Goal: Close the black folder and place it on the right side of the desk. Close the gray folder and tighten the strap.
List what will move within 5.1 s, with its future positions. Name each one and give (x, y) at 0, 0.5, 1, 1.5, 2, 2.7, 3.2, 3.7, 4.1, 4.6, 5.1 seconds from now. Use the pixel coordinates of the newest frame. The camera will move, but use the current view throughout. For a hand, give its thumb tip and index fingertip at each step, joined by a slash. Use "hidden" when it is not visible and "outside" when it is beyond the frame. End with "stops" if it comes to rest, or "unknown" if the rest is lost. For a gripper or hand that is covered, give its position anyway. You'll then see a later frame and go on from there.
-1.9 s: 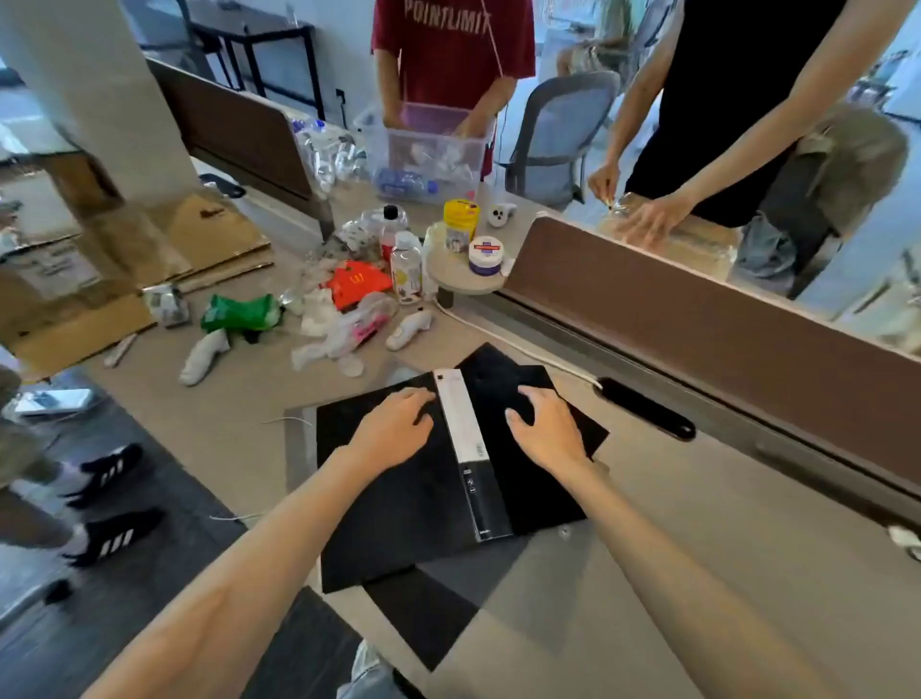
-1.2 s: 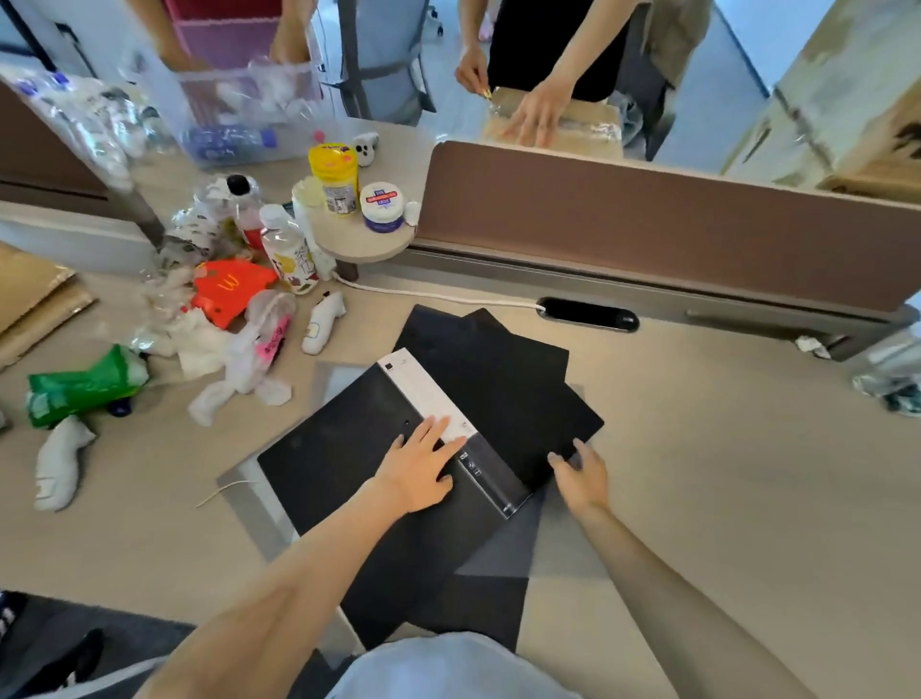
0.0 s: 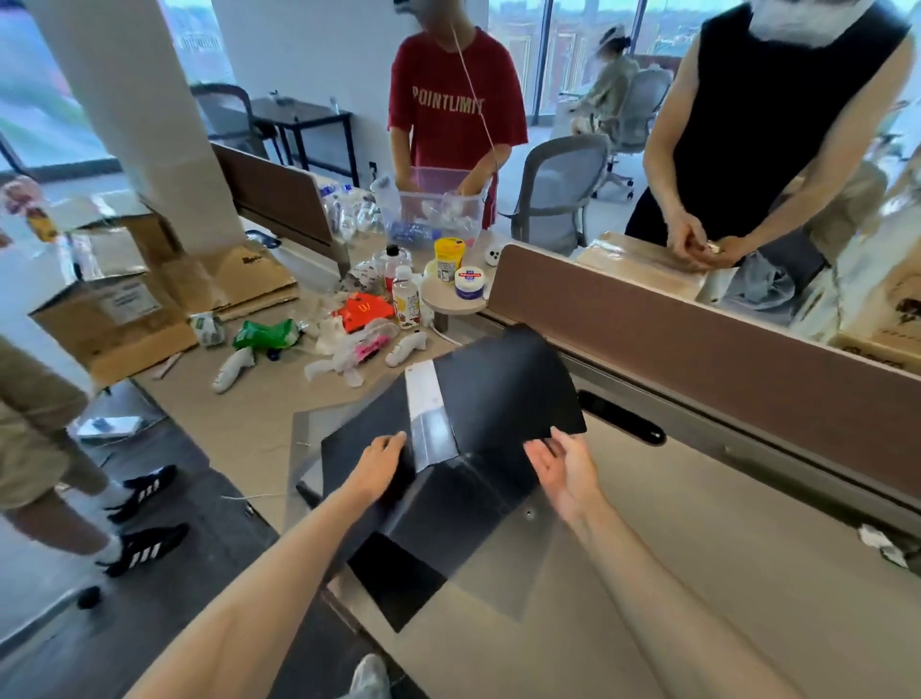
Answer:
black folder with white spine label: (453, 440) (478, 365) (511, 428) (635, 512) outside (797, 688) stops
translucent gray folder with strap: (504, 562) (504, 562) (504, 562) (504, 562) (504, 562) (504, 562) (504, 562) (421, 467) (423, 468) (462, 448) (544, 382)
left hand: (411, 426)/(401, 441) (425, 371)/(420, 367) (463, 404)/(453, 388) (591, 462)/(579, 435) (695, 609)/(700, 571) (667, 587)/(685, 573) (488, 494)/(495, 477) (418, 471)/(425, 454) (418, 470)/(427, 454) (435, 400)/(430, 397) (453, 346)/(450, 336)
right hand: (548, 435)/(546, 427) (570, 413)/(570, 401) (614, 460)/(611, 470) (710, 546)/(712, 531) outside (749, 615)/(741, 607) (539, 517)/(545, 508) (530, 471)/(536, 478) (503, 512)/(511, 504) (555, 473)/(552, 466) (610, 396)/(608, 393)

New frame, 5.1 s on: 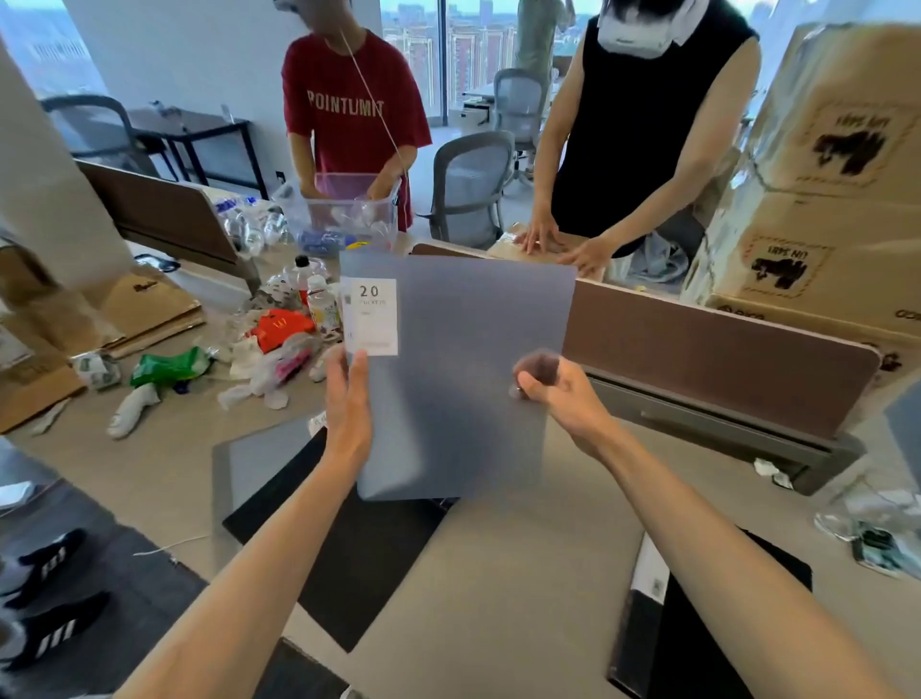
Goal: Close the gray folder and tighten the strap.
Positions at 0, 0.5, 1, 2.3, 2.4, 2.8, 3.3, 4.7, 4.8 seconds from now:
translucent gray folder with strap: (453, 375) (464, 419) (478, 489) (495, 533) (493, 534) (495, 541) (489, 533) (484, 541) (485, 543)
left hand: (361, 352)/(358, 342) (412, 381)/(413, 376) (427, 428)/(427, 428) (529, 577)/(533, 537) (520, 581)/(530, 538) (493, 588)/(508, 549) (467, 569)/(494, 553) (510, 564)/(530, 522) (508, 565)/(518, 516)
right hand: (521, 379)/(517, 377) (522, 402)/(551, 384) (537, 482)/(542, 480) (630, 574)/(620, 582) (635, 575)/(629, 583) (584, 564)/(591, 573) (520, 538)/(518, 543) (555, 618)/(546, 588) (559, 615)/(545, 587)

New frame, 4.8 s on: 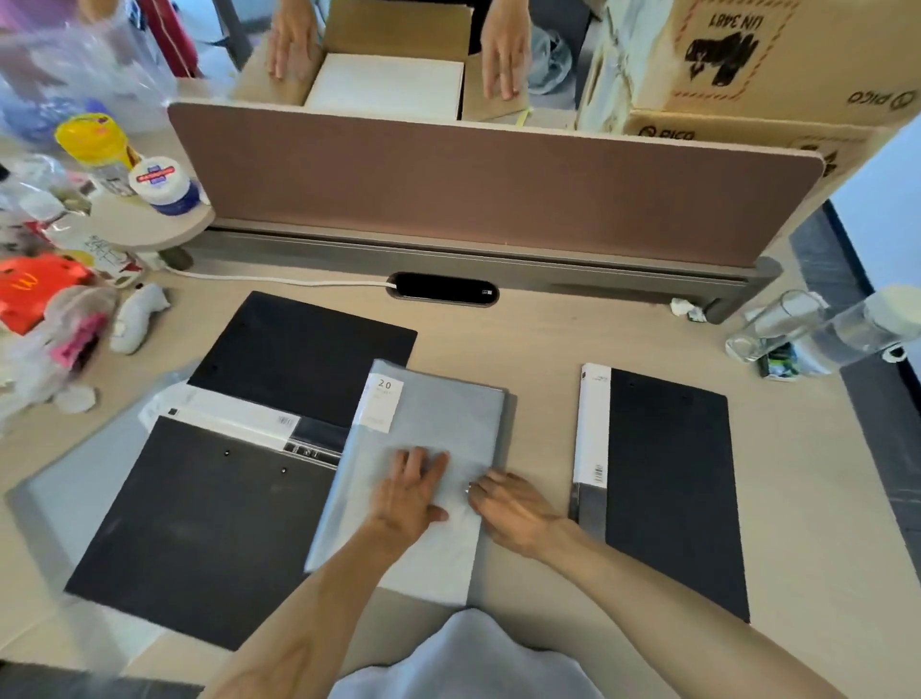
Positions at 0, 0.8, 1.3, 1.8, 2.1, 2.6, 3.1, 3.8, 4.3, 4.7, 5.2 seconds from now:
left hand: (447, 507)/(445, 449) (420, 526)/(431, 469) (425, 522)/(435, 468) (423, 524)/(433, 468) (426, 521)/(434, 465) (425, 518)/(435, 464) (424, 518)/(435, 464) (424, 518)/(435, 464) (425, 520)/(435, 465) (401, 493)/(402, 450) (371, 463)/(343, 435)
right hand: (510, 537)/(490, 514) (511, 468)/(509, 470) (501, 531)/(488, 522) (464, 469)/(462, 460) (502, 475)/(486, 469) (502, 502)/(485, 494) (507, 514)/(489, 510) (477, 481)/(478, 474) (473, 495)/(481, 481) (487, 496)/(486, 476) (502, 486)/(497, 458)

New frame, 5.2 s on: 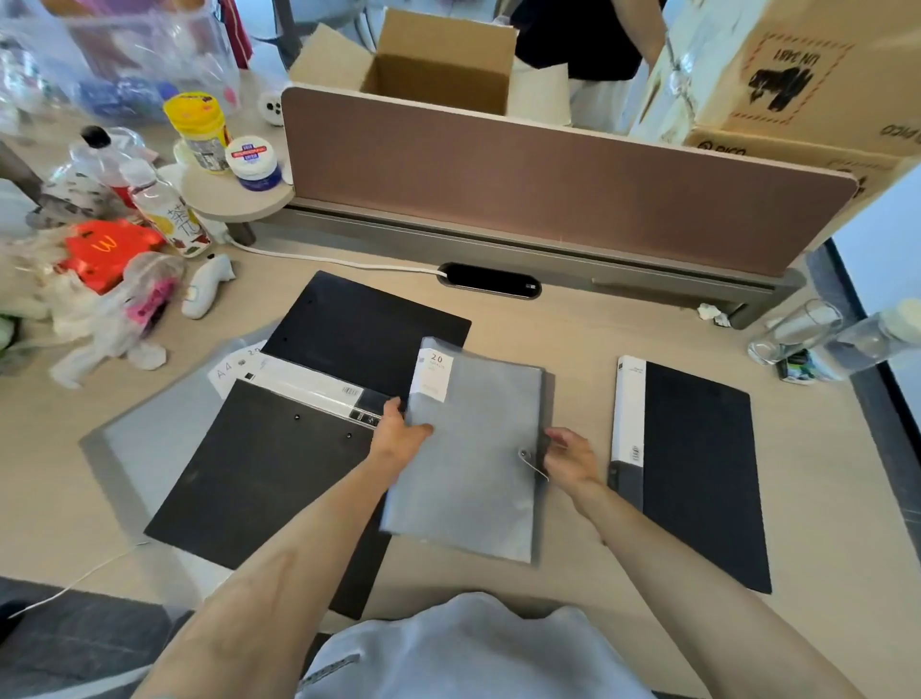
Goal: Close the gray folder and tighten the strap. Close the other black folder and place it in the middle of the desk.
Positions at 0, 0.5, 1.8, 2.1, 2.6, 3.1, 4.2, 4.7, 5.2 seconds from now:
translucent gray folder with strap: (471, 450) (535, 428) (703, 470) (715, 472) (702, 457) stops
black folder with white spine label: (309, 418) (309, 418) (309, 418) (309, 418) (309, 418) (323, 418) (329, 371) (339, 323) (457, 352)
left hand: (432, 429)/(402, 403) (494, 392)/(493, 380) (656, 442)/(644, 421) (658, 446)/(643, 426) (587, 446)/(572, 422) (415, 450)/(419, 432) (331, 410)/(294, 389) (382, 398)/(326, 394) (402, 364)/(380, 340)
right hand: (550, 458)/(543, 434) (597, 420)/(618, 420) (753, 448)/(739, 462) (761, 448)/(755, 456) (650, 433)/(642, 424) (472, 442)/(474, 433) (420, 372)/(423, 362) (470, 419)/(453, 405) (565, 359)/(563, 361)

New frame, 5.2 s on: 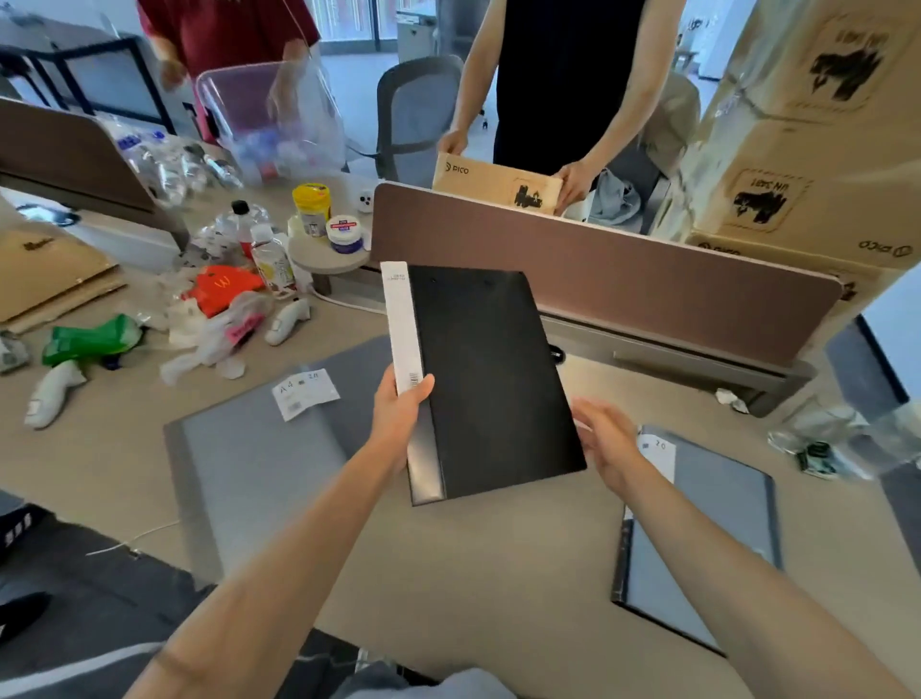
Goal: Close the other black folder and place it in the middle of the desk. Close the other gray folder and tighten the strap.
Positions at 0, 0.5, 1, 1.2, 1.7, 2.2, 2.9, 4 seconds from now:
translucent gray folder with strap: (708, 526) (708, 526) (708, 526) (708, 526) (715, 539) (581, 475) (567, 485) (632, 453)
black folder with white spine label: (478, 382) (483, 440) (511, 410) stops
translucent gray folder with strap: (281, 454) (281, 454) (281, 454) (281, 454) (281, 454) (281, 454) (281, 454) (331, 447)
left hand: (431, 381)/(418, 363) (455, 440)/(448, 414) (552, 481)/(561, 474) (611, 508)/(612, 496) (687, 514)/(656, 510) (556, 453)/(536, 445) (522, 475)/(517, 477) (343, 479)/(328, 451)
right hand: (571, 402)/(571, 406) (566, 456)/(567, 444) (659, 515)/(659, 508) (719, 539)/(723, 531) (775, 550)/(779, 565) (650, 482)/(633, 485) (614, 498)/(636, 482) (437, 432)/(435, 438)

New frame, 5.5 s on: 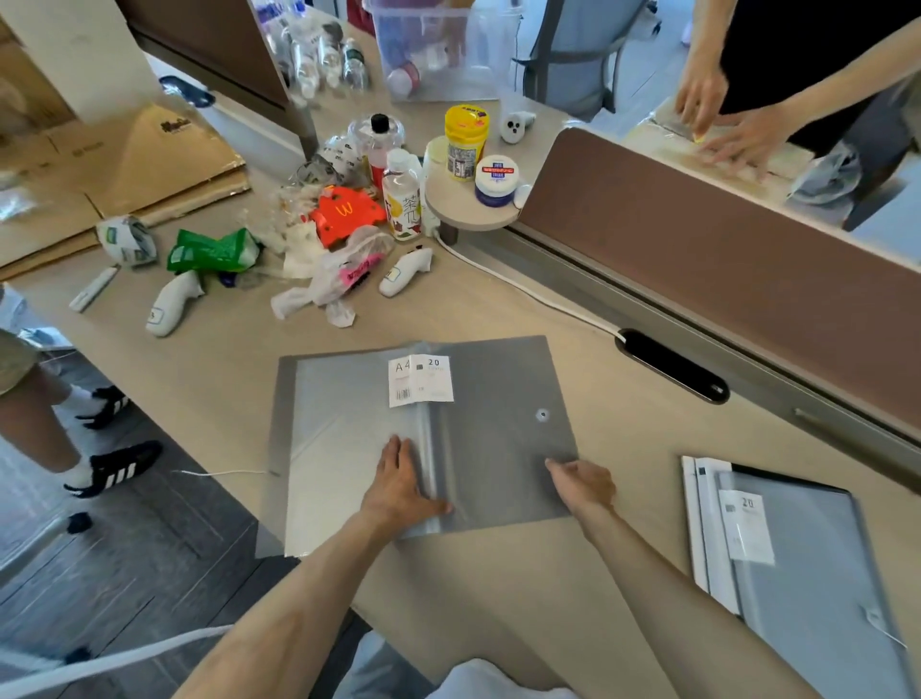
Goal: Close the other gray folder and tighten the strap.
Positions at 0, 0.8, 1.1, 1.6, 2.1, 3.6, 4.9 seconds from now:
translucent gray folder with strap: (422, 444) (423, 439) (422, 435) (513, 343) (530, 384) (445, 461) (441, 470)
left hand: (453, 501)/(399, 435) (433, 528)/(418, 434) (426, 533)/(410, 439) (460, 397)/(452, 383) (500, 422)/(489, 400) (433, 528)/(482, 470) (460, 501)/(483, 464)
right hand: (547, 458)/(550, 482) (554, 451)/(557, 468) (567, 451)/(562, 436) (627, 422)/(621, 402) (654, 443)/(650, 467) (576, 525)/(573, 533) (518, 458)/(516, 469)

